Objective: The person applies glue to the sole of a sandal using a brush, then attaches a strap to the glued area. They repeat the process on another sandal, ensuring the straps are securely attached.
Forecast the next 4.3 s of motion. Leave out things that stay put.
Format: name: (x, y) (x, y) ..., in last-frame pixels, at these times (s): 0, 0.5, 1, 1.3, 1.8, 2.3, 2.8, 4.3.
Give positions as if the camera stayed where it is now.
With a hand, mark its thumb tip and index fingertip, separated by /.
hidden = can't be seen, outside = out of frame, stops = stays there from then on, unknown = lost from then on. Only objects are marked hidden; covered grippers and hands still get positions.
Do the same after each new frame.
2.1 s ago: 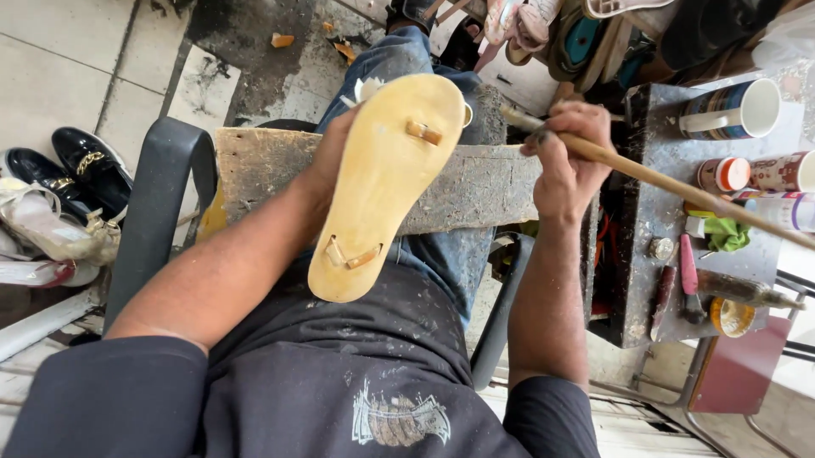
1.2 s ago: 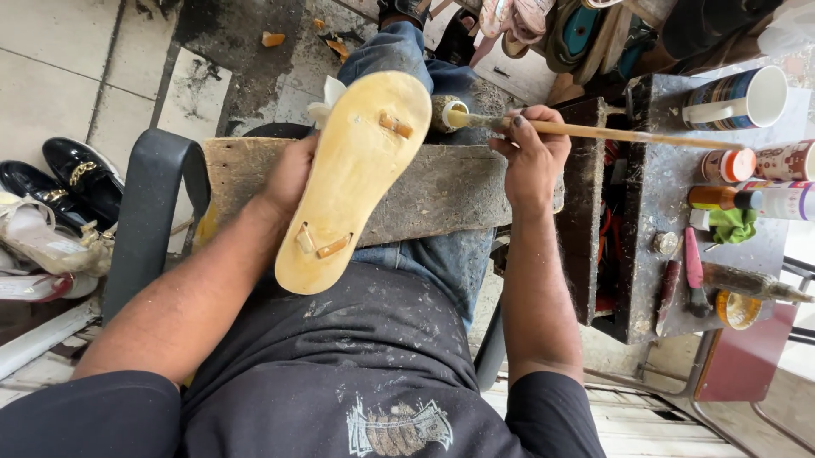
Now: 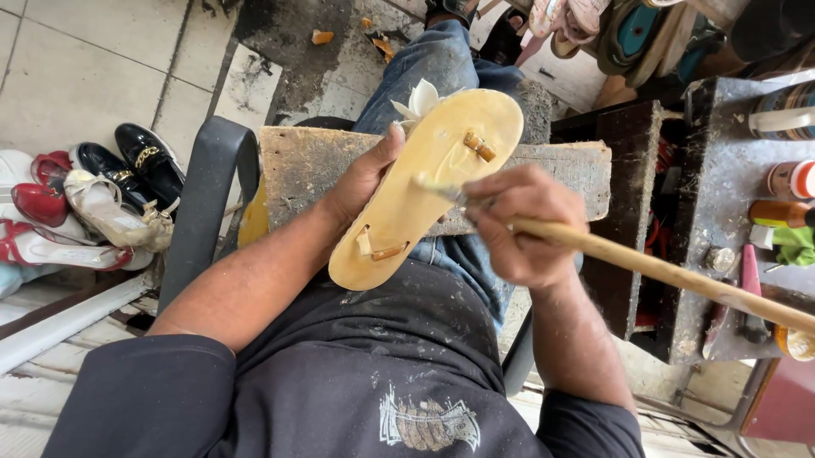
tan sandal with white flower: (423, 184) (412, 187) (413, 186) (415, 184) (413, 189) (421, 197) (427, 173) (448, 189)
long wooden-handled glue brush: (624, 257) (678, 255) (673, 242) (691, 223) (701, 229) (715, 166) (648, 225) (581, 265)
left hand: (398, 139)/(445, 141) (390, 123)/(444, 127) (393, 127)/(450, 141) (390, 129)/(448, 148) (389, 126)/(449, 152) (394, 135)/(454, 164) (394, 110)/(456, 118) (431, 132)/(477, 147)
right hand: (481, 195)/(499, 213) (555, 174)/(572, 196) (544, 177)/(564, 203) (567, 167)/(581, 195) (590, 176)/(614, 191) (622, 117)/(647, 137) (539, 191)/(560, 206) (481, 216)/(485, 243)

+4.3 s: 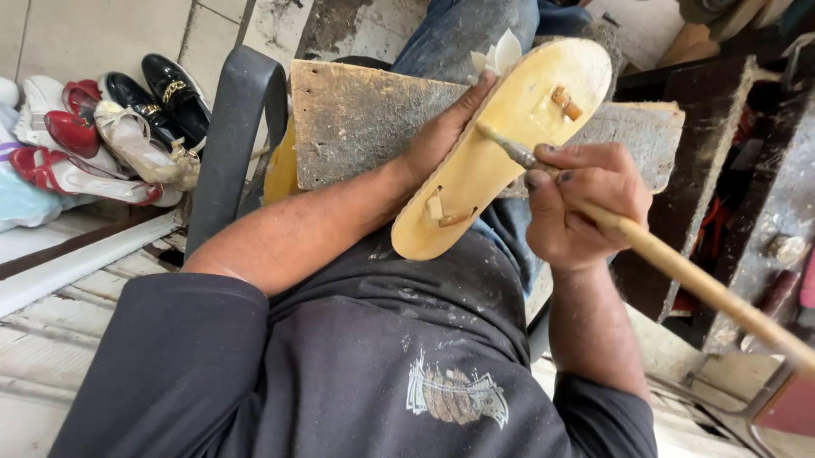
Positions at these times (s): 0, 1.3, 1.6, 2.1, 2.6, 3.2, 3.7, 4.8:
tan sandal with white flower: (499, 146) (498, 165) (493, 162) (498, 148) (487, 126) (487, 146) stops
long wooden-handled glue brush: (652, 248) (668, 301) (644, 284) (726, 196) (715, 283) outside (807, 199) (732, 297)
left hand: (491, 77)/(539, 99) (502, 98)/(526, 86) (502, 104)/(525, 86) (501, 74)/(519, 90) (453, 68)/(465, 86) (458, 87)/(513, 94) (462, 82)/(519, 91) (478, 73)/(513, 75)
right hand: (538, 180)/(540, 211) (551, 167)/(564, 192) (564, 157)/(574, 180) (574, 156)/(600, 176) (607, 191)/(602, 212) (763, 85)/(793, 102) (686, 117)/(678, 147) (612, 162)/(603, 187)

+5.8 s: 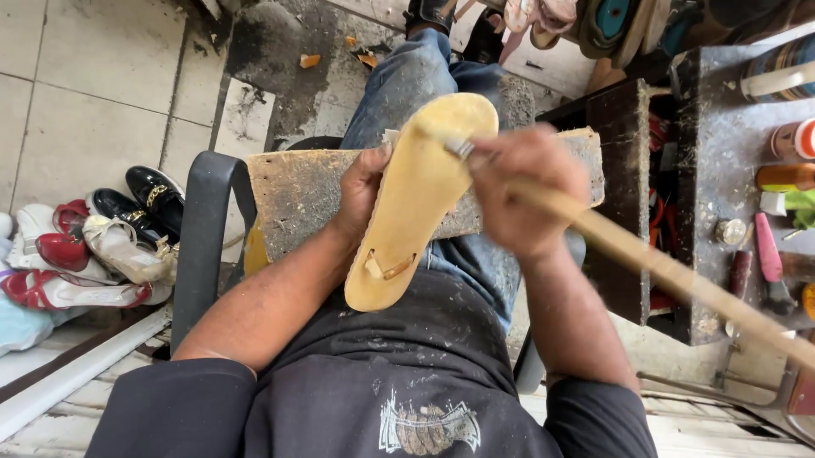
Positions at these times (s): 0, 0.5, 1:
long wooden-handled glue brush: (624, 247) (656, 179) (605, 292)
left hand: (392, 151)/(415, 155) (374, 149)/(430, 148) (375, 151)/(423, 158)
right hand: (475, 159)/(491, 187) (572, 127)/(593, 142) (485, 267)/(491, 275)

